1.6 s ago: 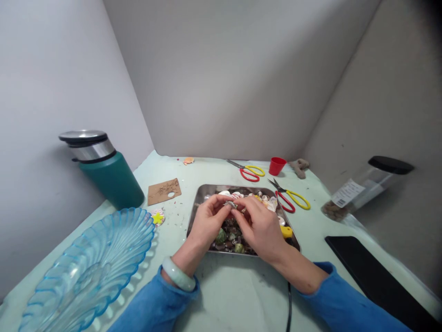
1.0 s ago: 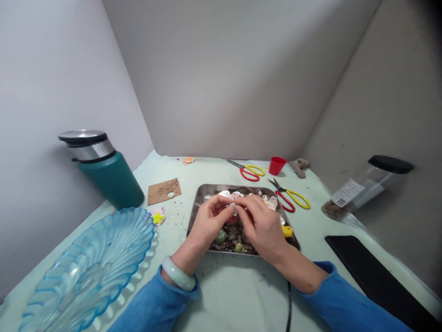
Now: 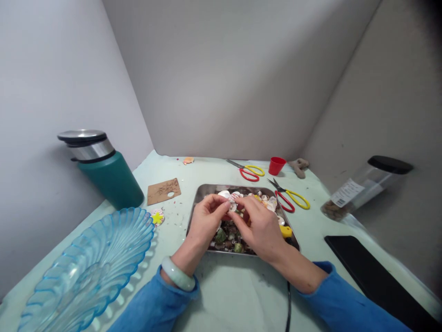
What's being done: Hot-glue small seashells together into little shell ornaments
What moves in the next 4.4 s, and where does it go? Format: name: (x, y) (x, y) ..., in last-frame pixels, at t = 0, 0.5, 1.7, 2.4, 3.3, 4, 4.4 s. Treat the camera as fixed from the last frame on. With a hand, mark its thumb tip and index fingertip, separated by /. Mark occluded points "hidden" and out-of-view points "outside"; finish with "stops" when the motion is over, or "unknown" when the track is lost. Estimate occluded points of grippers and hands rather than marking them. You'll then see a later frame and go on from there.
yellow hot glue gun: (287, 232) (287, 232) (256, 214) (270, 197) (257, 218) stops
small patterned seashell piece: (232, 207) (232, 207) (222, 201) stops
left hand: (234, 203)/(230, 205) (235, 203)/(231, 199) (223, 198)/(223, 197) (221, 200)/(223, 193) (224, 200)/(223, 192) stops
right hand: (234, 212)/(233, 203) (234, 213)/(232, 205) (263, 219)/(266, 216) (264, 212)/(262, 214) (249, 229)/(246, 230) (249, 231)/(248, 232) (249, 232)/(249, 234)

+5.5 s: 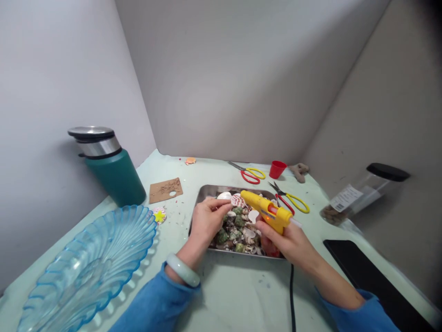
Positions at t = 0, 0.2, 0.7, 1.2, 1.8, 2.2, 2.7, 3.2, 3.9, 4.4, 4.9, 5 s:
right hand: (258, 224)/(256, 229) (258, 223)/(260, 229) (259, 229)/(258, 231) (259, 228)/(258, 230) (261, 234)/(258, 237) stops

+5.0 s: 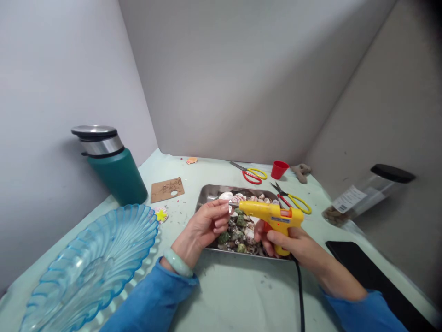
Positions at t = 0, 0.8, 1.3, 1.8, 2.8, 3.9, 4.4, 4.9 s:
yellow hot glue gun: (276, 216) (277, 215) (276, 215) (276, 215) (275, 216) (276, 214) (276, 210) (256, 234)
left hand: (233, 209)/(229, 207) (234, 210)/(231, 209) (233, 209)/(230, 206) (234, 210)/(229, 207) (233, 208)/(230, 205) (233, 208)/(230, 208) (227, 200)/(221, 202) (227, 201)/(222, 202)
right hand: (266, 234)/(260, 235) (266, 232)/(259, 232) (265, 232)/(259, 234) (264, 232)/(259, 235) (264, 234)/(258, 237) (265, 231)/(259, 232) (266, 224)/(264, 230) (264, 228)/(265, 217)

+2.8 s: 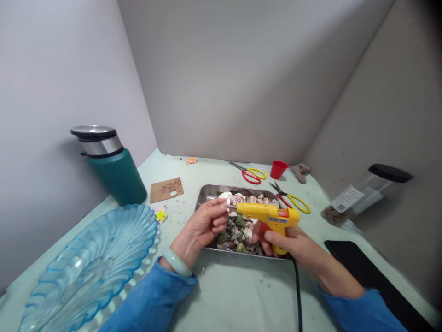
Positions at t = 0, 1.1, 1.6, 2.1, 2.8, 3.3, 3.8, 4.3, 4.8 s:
yellow hot glue gun: (273, 216) (274, 214) (275, 209) (258, 231) stops
left hand: (232, 208)/(229, 205) (232, 208)/(229, 208) (226, 200)/(220, 202) (226, 201)/(221, 202) (227, 198)/(223, 201) (233, 205)/(238, 206) (233, 208)/(243, 208) (234, 208)/(244, 208) (232, 206)/(242, 201)
right hand: (262, 233)/(257, 237) (264, 231)/(258, 232) (265, 223)/(263, 229) (263, 228)/(264, 217) (236, 213)/(235, 211) (241, 214)/(238, 212) (239, 218)/(234, 213) (239, 217)/(232, 213) (238, 210)/(230, 203)

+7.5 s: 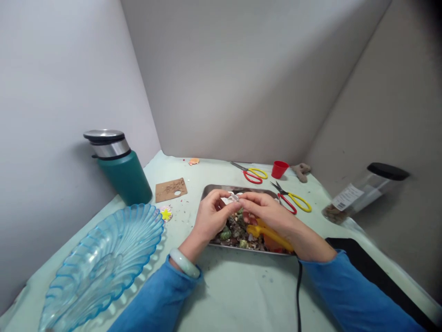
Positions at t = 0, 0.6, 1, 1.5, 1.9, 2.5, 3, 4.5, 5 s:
small patterned seashell piece: (231, 198) (238, 205) (240, 206) (245, 209) (244, 212) (244, 211) (243, 211) (252, 226) (305, 256)
small white seashell: (234, 199) (240, 207) (241, 208) (247, 211) (245, 215) (246, 214) (244, 212) (254, 229) (308, 260)
left hand: (239, 203)/(232, 199) (244, 213)/(235, 206) (246, 213)/(242, 207) (249, 212)/(250, 204) (248, 212)/(246, 211) (248, 212)/(243, 211) (247, 212)/(244, 210) (254, 229)/(251, 222) (313, 260)/(299, 249)
right hand: (238, 202)/(235, 206) (251, 211)/(247, 207) (249, 216)/(245, 209) (253, 214)/(248, 209) (252, 215)/(246, 212) (249, 218)/(245, 213) (250, 217)/(243, 210) outside (315, 269)/(311, 252)

